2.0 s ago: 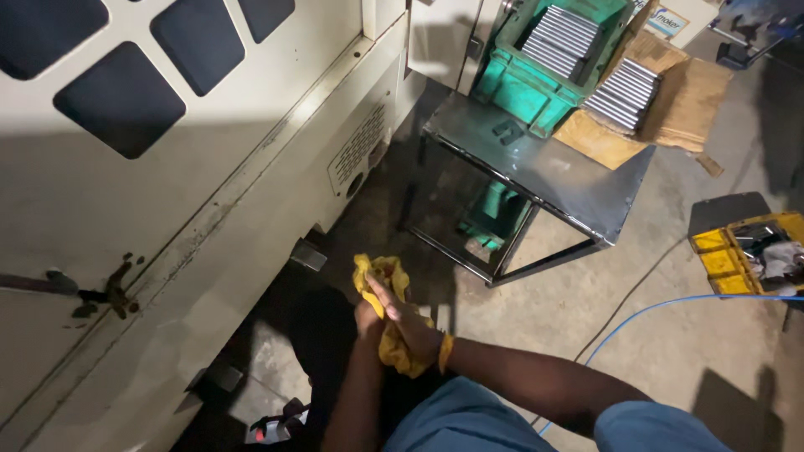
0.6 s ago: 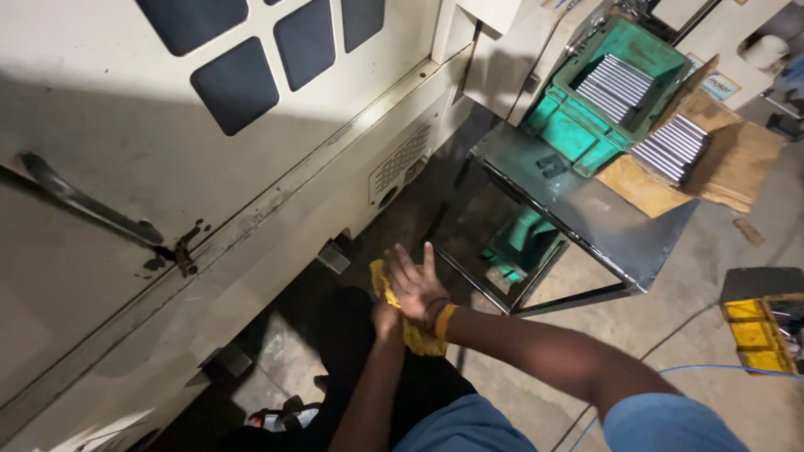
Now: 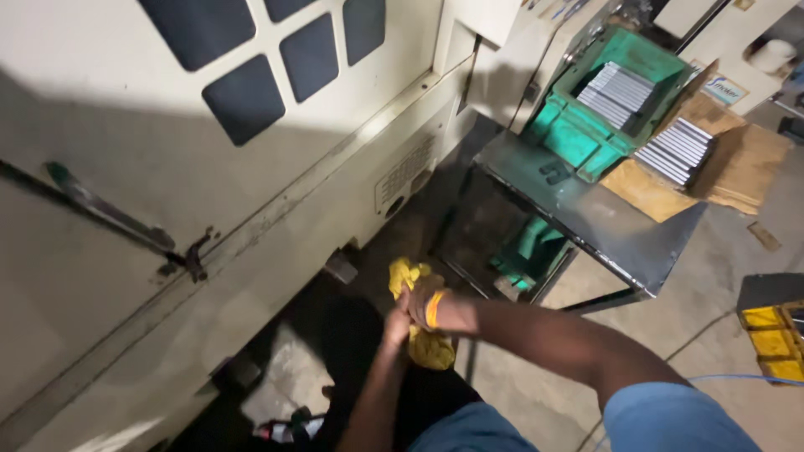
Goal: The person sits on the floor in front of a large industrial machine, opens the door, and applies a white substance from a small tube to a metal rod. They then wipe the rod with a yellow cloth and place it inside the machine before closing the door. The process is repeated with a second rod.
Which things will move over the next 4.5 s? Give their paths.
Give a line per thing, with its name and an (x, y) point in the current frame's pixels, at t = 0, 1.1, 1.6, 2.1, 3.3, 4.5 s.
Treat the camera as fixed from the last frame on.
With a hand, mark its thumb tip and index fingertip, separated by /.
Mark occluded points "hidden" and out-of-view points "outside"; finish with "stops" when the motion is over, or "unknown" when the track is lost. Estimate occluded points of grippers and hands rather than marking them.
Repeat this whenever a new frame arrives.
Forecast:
yellow cloth: (420, 319) (403, 324) (424, 278) (396, 306) stops
left hand: (398, 289)/(423, 287) (385, 289)/(407, 272) (404, 292)/(424, 283) (379, 295)/(407, 278) (382, 293)/(399, 274) (396, 286)/(406, 272)
right hand: (414, 335)/(416, 315) (381, 295)/(387, 276) (414, 228)/(420, 248) (406, 277)/(400, 248) (388, 303)/(387, 278) (389, 308)/(388, 301)

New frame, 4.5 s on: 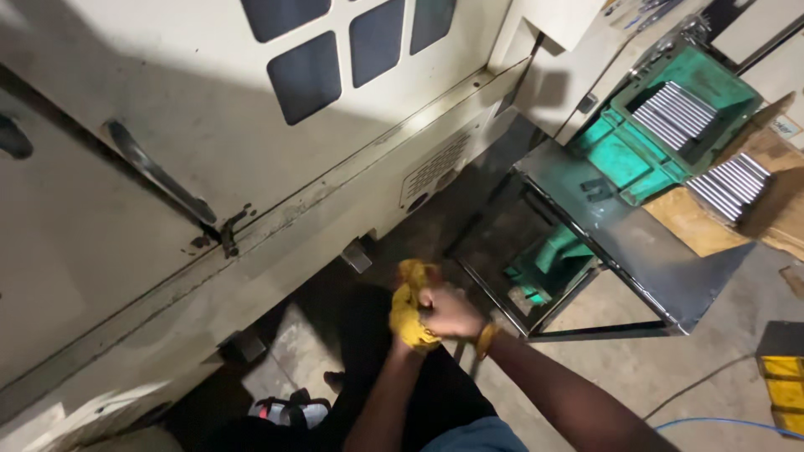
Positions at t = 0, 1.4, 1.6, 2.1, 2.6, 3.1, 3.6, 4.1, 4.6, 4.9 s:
yellow cloth: (412, 308) (412, 304) (426, 290) (426, 279) (441, 280) (428, 284) (414, 281) (437, 312) (425, 292) (467, 277)
left hand: (418, 285)/(429, 272) (408, 271)/(420, 258) (419, 268)/(435, 260) (426, 281)/(430, 273) (418, 265)/(436, 268) (403, 264)/(420, 261) (443, 281)/(425, 265) (441, 277)/(451, 285) (414, 274)/(425, 262) (425, 287)/(416, 269)
right hand: (408, 307)/(407, 299) (410, 299)/(401, 278) (426, 291)/(426, 272) (413, 320)/(430, 279) (423, 309)/(427, 298) (420, 313)/(423, 303) (425, 284)/(434, 264) (434, 266)/(436, 254) (426, 298)/(420, 284) (475, 275)/(478, 267)

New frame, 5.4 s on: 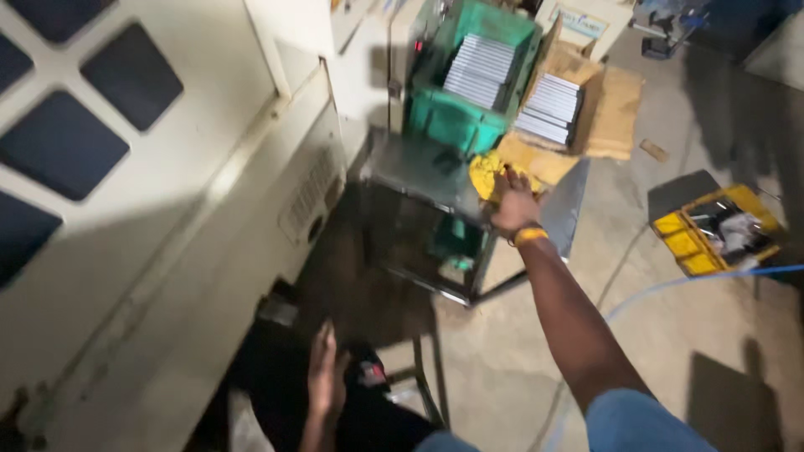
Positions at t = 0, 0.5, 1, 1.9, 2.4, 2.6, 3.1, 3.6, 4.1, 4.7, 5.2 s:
short steel rod: hidden hidden hidden hidden (317, 335) (250, 413) outside outside outside outside outside
short steel rod: hidden hidden hidden hidden (326, 314) (270, 372) (249, 370) outside (238, 450) (235, 424) (232, 432)
left hand: (327, 342)/(326, 326) (314, 344)/(323, 336) (318, 336)/(323, 336) (306, 353)/(311, 336) (294, 375)/(302, 358) (251, 403)/(258, 395) outside outside outside outside outside
right hand: (494, 198)/(502, 164) (530, 130)/(542, 105) (535, 128)/(553, 104) (491, 130)/(500, 130) (320, 326)/(319, 320) (281, 381)/(282, 372) (222, 379)/(224, 371) (193, 447)/outside (213, 449)/outside (223, 424)/(229, 428) (214, 439)/(221, 434)

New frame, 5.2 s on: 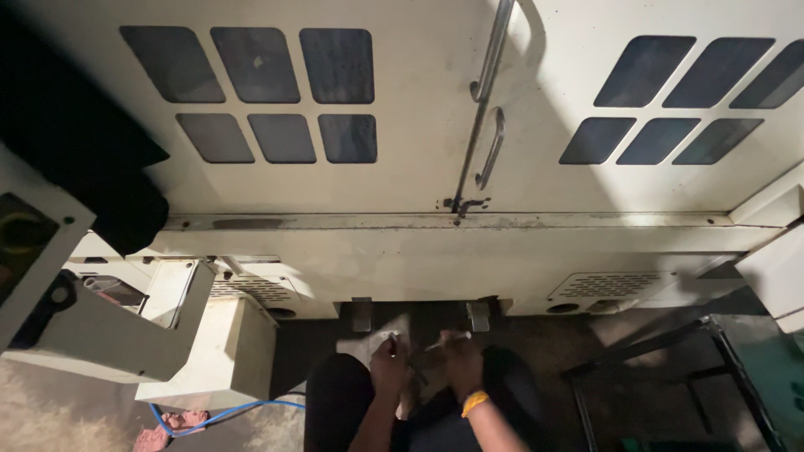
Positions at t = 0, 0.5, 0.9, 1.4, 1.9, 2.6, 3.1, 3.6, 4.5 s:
right hand: (442, 331)/(440, 335) (447, 329)/(440, 327) (442, 333)/(434, 325) (431, 339)/(429, 332) (438, 333)/(435, 330) (445, 329)/(438, 328) (442, 332)/(439, 330) (438, 333)/(443, 336) (466, 333)/(450, 330)

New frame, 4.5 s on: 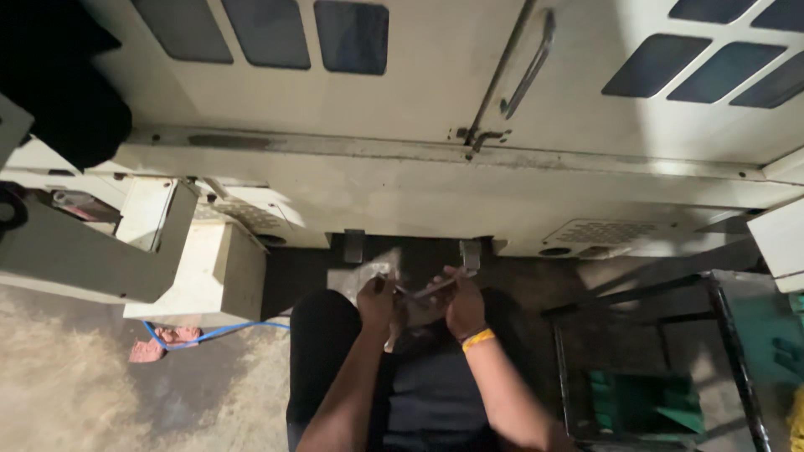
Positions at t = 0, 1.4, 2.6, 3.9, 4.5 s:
short steel rod: (398, 291) (391, 282) (389, 280) (391, 278) (464, 237)
short steel rod: (436, 288) (462, 279) (462, 292) (476, 301) (566, 280)
left hand: (394, 272)/(393, 285) (368, 274)/(373, 274) (368, 276)/(375, 276) (368, 279)/(375, 274) (422, 196)/(448, 193)
right hand: (461, 271)/(445, 267) (476, 274)/(471, 268) (456, 294)/(455, 283) (458, 284)/(454, 279) (528, 280)/(513, 249)

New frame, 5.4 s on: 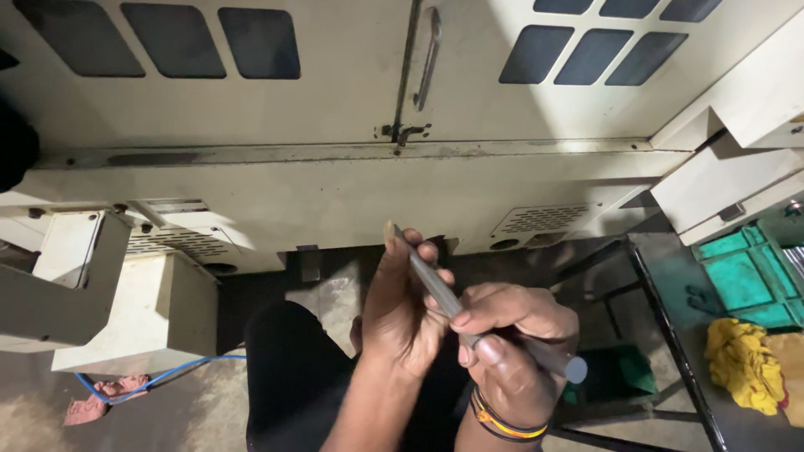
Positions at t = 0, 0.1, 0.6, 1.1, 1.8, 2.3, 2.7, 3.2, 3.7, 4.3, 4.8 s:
short steel rod: (427, 275) (427, 275) (419, 259) (397, 244) (370, 258) (369, 255) (365, 253) (368, 264) (367, 266) (364, 243) (363, 248)
short steel rod: (538, 352) (538, 349) (534, 294) (503, 272) (459, 279) (447, 280) (448, 279) (461, 279) (471, 265) (474, 298) (423, 256)
left hand: (385, 242)/(409, 241) (385, 244)/(407, 241) (385, 237)/(407, 219) (353, 231)/(374, 219) (324, 247)/(342, 229) (322, 246)/(343, 228) (323, 250)/(338, 221) (320, 250)/(345, 242) (332, 255)/(347, 249) (328, 230)/(348, 227) (325, 234)/(344, 227)
right hand: (490, 345)/(469, 319) (492, 340)/(466, 321) (523, 270)/(484, 278) (509, 282)/(501, 264) (455, 286)/(469, 267) (447, 290)/(458, 267) (458, 286)/(451, 261) (463, 287)/(453, 258) (477, 281)/(468, 255) (472, 311)/(480, 280) (434, 275)/(443, 257)

